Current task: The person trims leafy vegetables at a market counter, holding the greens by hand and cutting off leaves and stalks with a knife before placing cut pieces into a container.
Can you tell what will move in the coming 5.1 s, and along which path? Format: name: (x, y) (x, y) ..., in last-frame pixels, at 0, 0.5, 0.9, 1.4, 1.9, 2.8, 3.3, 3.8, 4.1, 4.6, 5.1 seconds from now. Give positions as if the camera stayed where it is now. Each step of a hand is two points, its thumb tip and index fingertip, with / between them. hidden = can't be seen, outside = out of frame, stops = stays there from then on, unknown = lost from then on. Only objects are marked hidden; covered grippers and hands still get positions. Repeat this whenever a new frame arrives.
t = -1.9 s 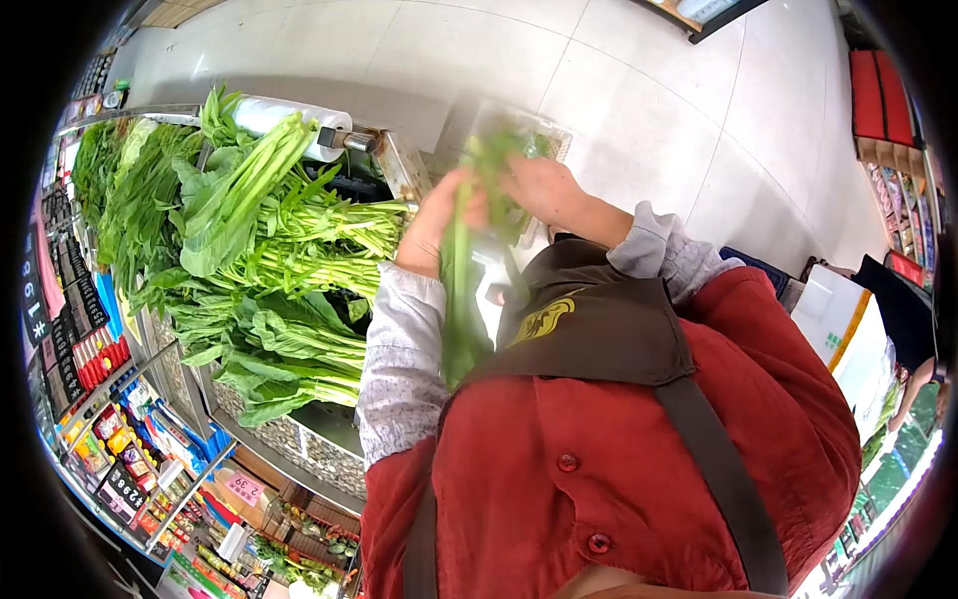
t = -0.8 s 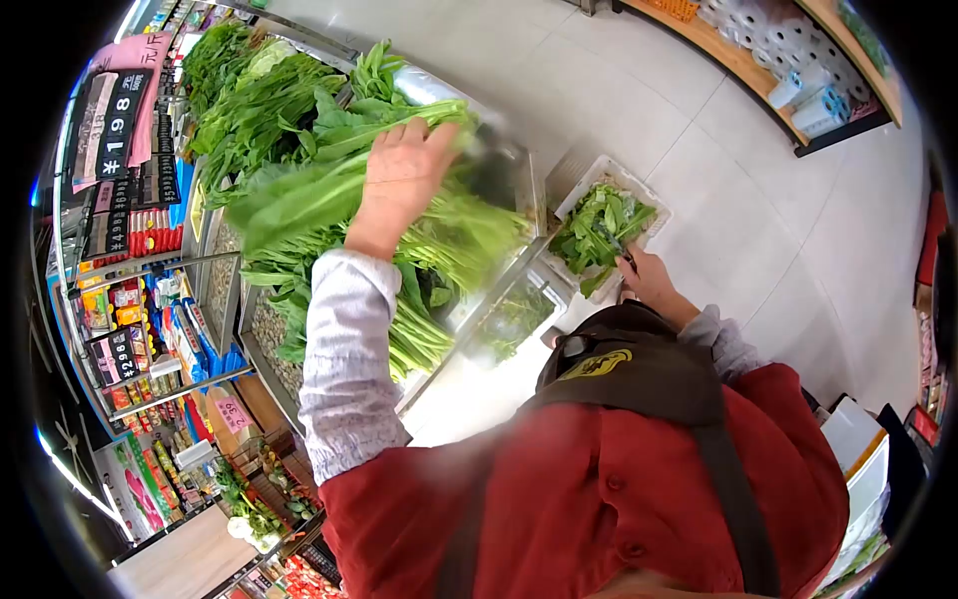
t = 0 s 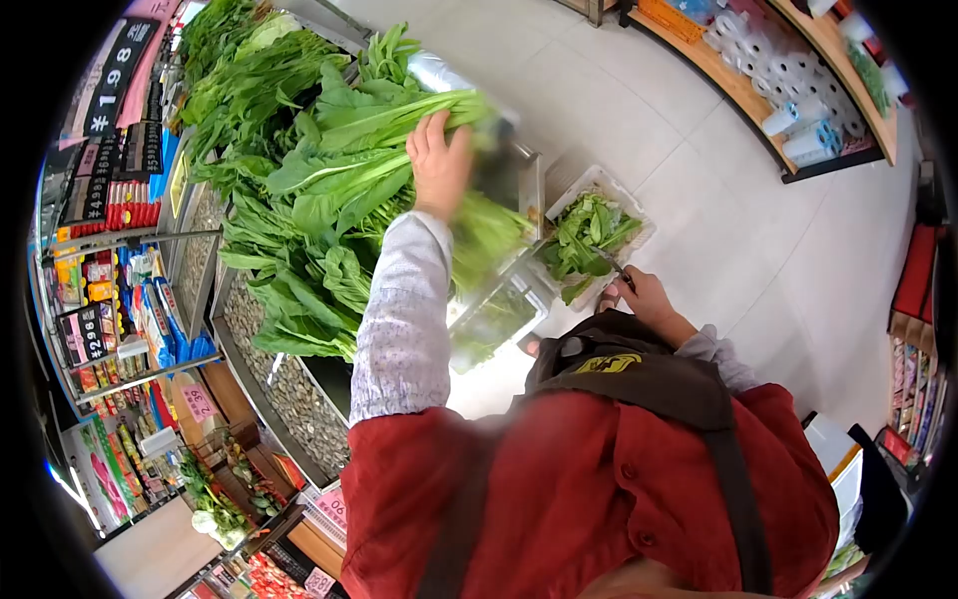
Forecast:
curved-blade knife: (612, 265) (601, 280) (586, 282) (534, 291) (419, 314) (435, 307) (444, 303) (428, 294) (496, 287) (590, 265) (623, 264)
leafy green stalk: hidden hidden (360, 286) (360, 286) (363, 292) (393, 284) (397, 285) (375, 292) (387, 303) (495, 340) (550, 314)
left hand: (467, 148)/(468, 128) (468, 154)/(471, 128) (450, 183)/(451, 160) (408, 319)/(380, 323) (390, 324)/(383, 327) (427, 333)/(422, 323) (426, 330)/(419, 324) (402, 341)/(395, 333) (431, 371)/(422, 350) (550, 346)/(551, 327) (576, 287)/(583, 293)
right hand: (620, 280)/(628, 281) (603, 294)/(614, 293) (591, 296)/(602, 296) (543, 309)/(548, 303) (421, 361)/(423, 329) (437, 343)/(434, 319) (439, 334)/(448, 304) (427, 342)/(432, 328) (486, 342)/(483, 332) (574, 304)/(570, 300) (615, 268)/(623, 263)

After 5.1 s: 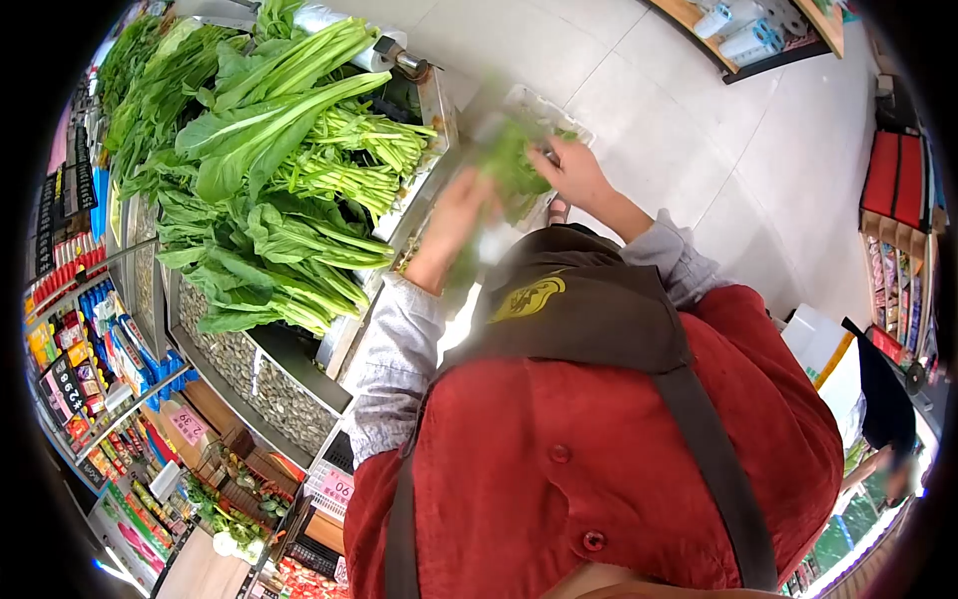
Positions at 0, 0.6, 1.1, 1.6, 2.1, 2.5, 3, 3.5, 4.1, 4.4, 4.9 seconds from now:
curved-blade knife: (539, 150) (525, 163) (525, 158) (525, 148) (549, 137) (528, 176) (544, 177) (505, 195) (442, 220) (408, 230) (330, 227)
leafy green stalk: (472, 217) (486, 206) (486, 201) (480, 212) (417, 210) (245, 83) (256, 94) (242, 127) stops
broad-leaved green stalk: hidden hidden hidden hidden hidden hidden hidden hidden (285, 274) (237, 263) (239, 254)
left hand: (488, 178)/(498, 185) (506, 168)/(506, 172) (499, 156)/(502, 162) (502, 140)/(509, 160) (454, 146)/(461, 179) (328, 36)/(335, 13) (333, 45)/(329, 11) (360, 267)/(350, 239) (288, 276)/(285, 249) (188, 267)/(171, 262) (187, 260)/(171, 253)
right hand: (530, 154)/(540, 150) (528, 175)/(541, 171) (530, 170)/(544, 170) (527, 157)/(533, 149) (551, 149)/(558, 149) (540, 190)/(550, 191) (557, 195)/(559, 189) (518, 208)/(523, 204) (453, 232)/(466, 225) (413, 243)/(427, 241) (328, 270)/(331, 228)

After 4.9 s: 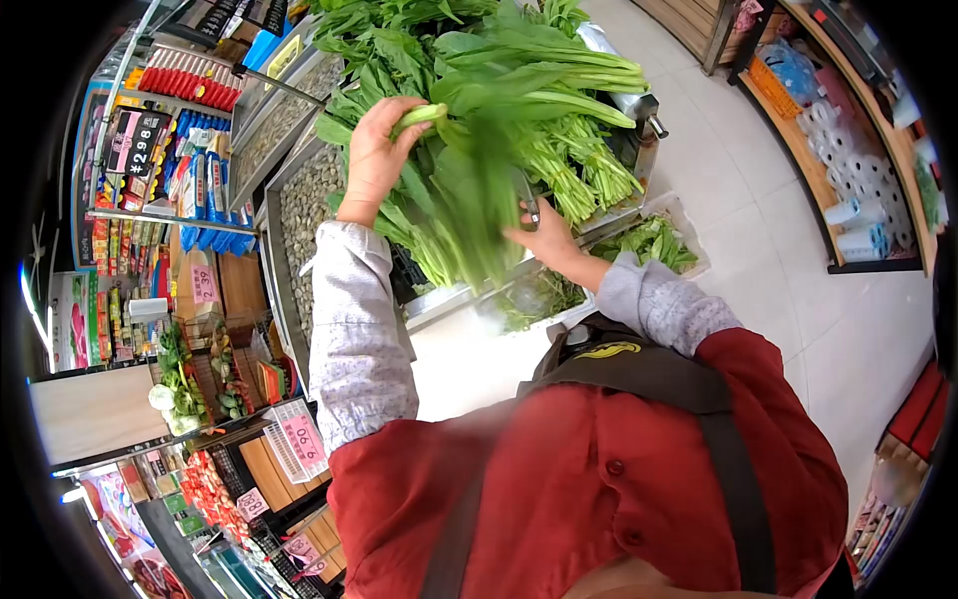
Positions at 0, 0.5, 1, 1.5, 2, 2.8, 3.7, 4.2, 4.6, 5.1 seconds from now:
curved-blade knife: (528, 202) (538, 204) (662, 176) (668, 184) (684, 191) (692, 189) (731, 203) (701, 240) stops
broad-leaved green stalk: (482, 157) (360, 155) (447, 201) (604, 219) (649, 242) (666, 238) (673, 194) (534, 2) (558, 41) (548, 39)
left hand: (428, 122)/(421, 103) (223, 158)/(239, 133) (351, 150)/(369, 135) (604, 154)/(620, 158) (672, 186)/(676, 190) (686, 183)/(691, 187) (710, 198)/(697, 185) (630, 30)/(622, 15) (637, 57)/(621, 49) (625, 50)/(613, 43)
right hand: (506, 234)/(525, 204) (529, 235)/(534, 219) (642, 203)/(640, 200) (662, 193)/(667, 189) (688, 207)/(703, 205) (703, 208)/(714, 204) (730, 217)/(734, 222) (702, 250)/(708, 259) (710, 257)/(715, 265) (708, 260)/(709, 264)

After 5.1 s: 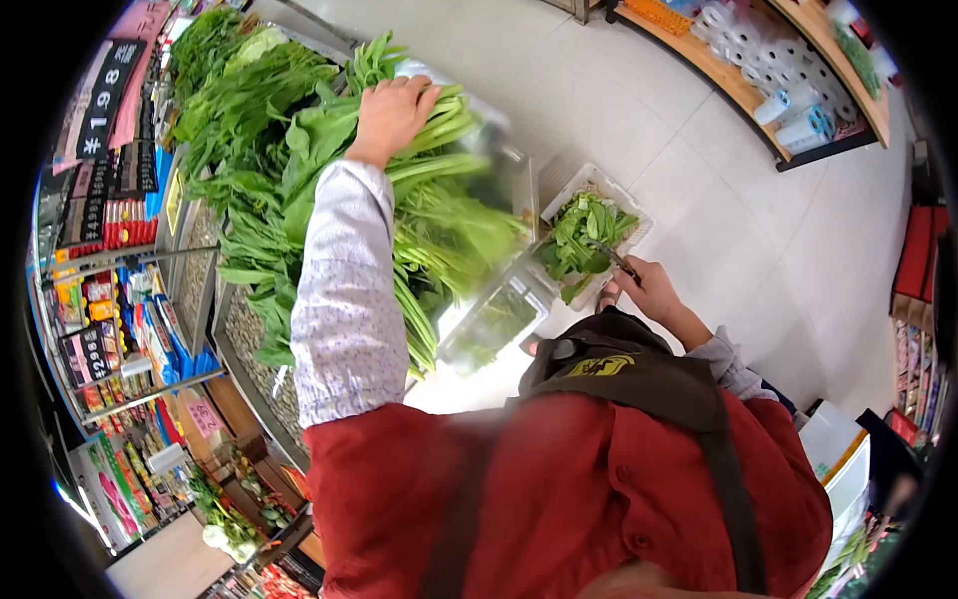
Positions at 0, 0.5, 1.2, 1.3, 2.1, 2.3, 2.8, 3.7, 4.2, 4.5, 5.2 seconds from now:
curved-blade knife: (614, 258) (602, 257) (488, 312) (470, 323) (550, 297) (586, 298) (581, 276) (600, 284) (546, 299) (552, 294) (591, 247)
slender leafy green stalk: hidden hidden (370, 309) (367, 327) (493, 364) (536, 357) (561, 337) (508, 326) (481, 367) (486, 361) (492, 352)
left hand: (437, 90)/(425, 84) (375, 139)/(364, 133) (408, 337)/(408, 326) (396, 352)/(403, 330) (539, 354)/(534, 333) (537, 313)/(552, 311) (558, 271)/(576, 283) (563, 304)/(555, 284) (550, 318)/(530, 307) (551, 314)/(536, 304) (553, 304)/(538, 290)
right hand: (620, 278)/(624, 278) (601, 274)/(606, 276) (491, 335)/(495, 329) (472, 357)/(471, 348) (543, 342)/(540, 332) (581, 315)/(584, 308) (598, 292)/(610, 284) (598, 290)/(606, 286) (570, 308)/(581, 299) (576, 303)/(587, 294) (600, 273)/(611, 270)

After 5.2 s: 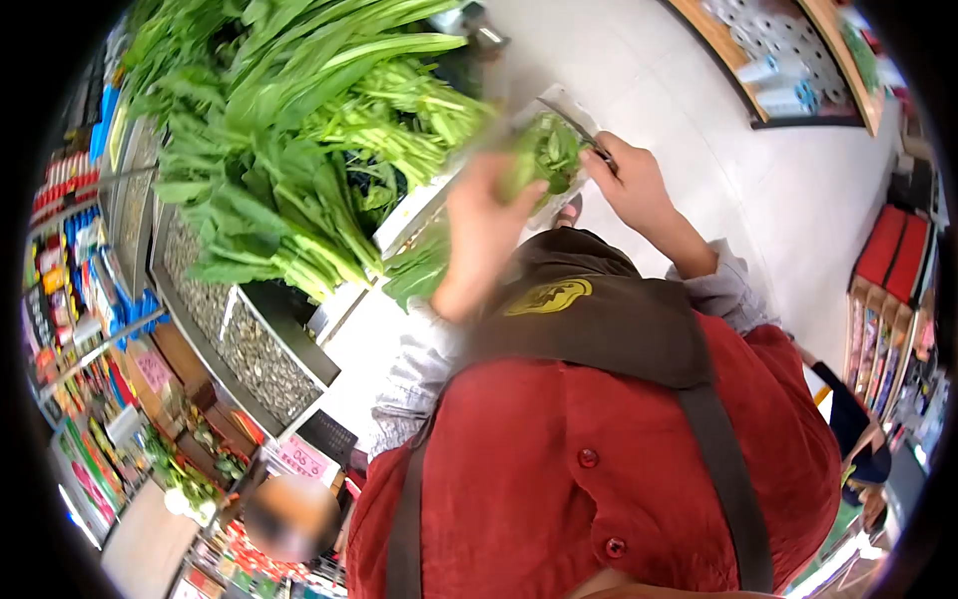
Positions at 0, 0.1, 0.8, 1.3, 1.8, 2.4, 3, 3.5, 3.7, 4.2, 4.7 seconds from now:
curved-blade knife: (578, 129) (580, 128) (440, 149) (334, 182) (475, 86) (576, 133) (594, 136) (556, 74) (543, 77) (559, 80) (551, 146)
slender leafy green stalk: (457, 240) (449, 241) (340, 368) (337, 352) (361, 314) (446, 259) (475, 227) (470, 238) (465, 239) (453, 246) (468, 247)
leafy green stalk: hidden hidden (313, 211) (273, 211) (348, 118) (447, 99) (560, 220) (515, 212) (500, 211) (474, 232) (485, 233)
left hand: (532, 185)/(515, 169) (529, 193)/(515, 173) (342, 345)/(339, 340) (340, 329)/(336, 323) (397, 273)/(387, 260) (525, 215)/(521, 188) (566, 207)/(562, 169) (537, 158)/(529, 144) (531, 158)/(520, 134) (494, 173)/(480, 147) (513, 172)/(511, 156)
right hand: (587, 157)/(599, 157) (580, 154)/(589, 151) (356, 293)/(366, 264) (340, 229)/(335, 219) (479, 124)/(478, 168) (584, 161)/(544, 181) (613, 184)/(638, 195) (551, 136)/(553, 135) (552, 136)/(549, 127) (562, 129)/(558, 105) (556, 156)/(562, 146)

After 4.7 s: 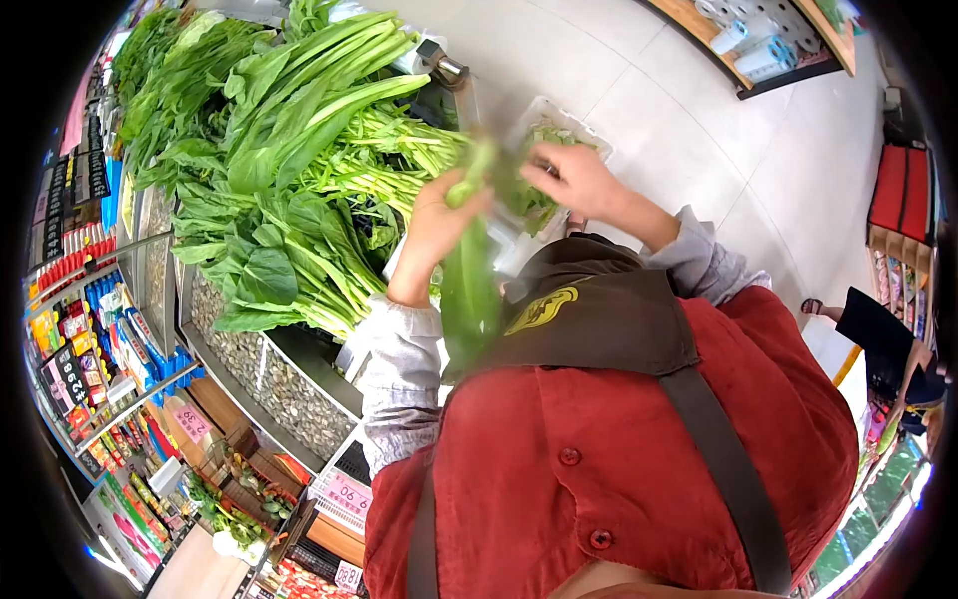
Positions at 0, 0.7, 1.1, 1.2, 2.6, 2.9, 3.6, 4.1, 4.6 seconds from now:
curved-blade knife: (521, 162) (541, 159) (584, 149) (580, 144) (572, 177) hidden hidden hidden (442, 236)
slender leafy green stalk: (461, 270) (487, 246) (500, 222) (499, 221) (286, 128) (301, 123) (309, 151) (325, 155) (341, 159)
leafy green stalk: (474, 255) (503, 235) (522, 221) (521, 220) (293, 105) (309, 105) (302, 134) (314, 141) (326, 147)
left hand: (489, 193)/(487, 178) (524, 167)/(521, 157) (522, 142)/(532, 135) (519, 142)/(531, 139) (352, 82)/(345, 65) (422, 81)/(396, 61) (408, 105)/(387, 63) (428, 131)/(407, 96) (359, 298)/(333, 301)
right hand: (526, 170)/(532, 159) (547, 173)/(557, 170) (579, 154)/(584, 152) (576, 152)/(581, 150) (567, 183)/(576, 183) (583, 203)/(589, 199) (570, 196)/(575, 195) (562, 206)/(559, 191) (450, 251)/(460, 246)

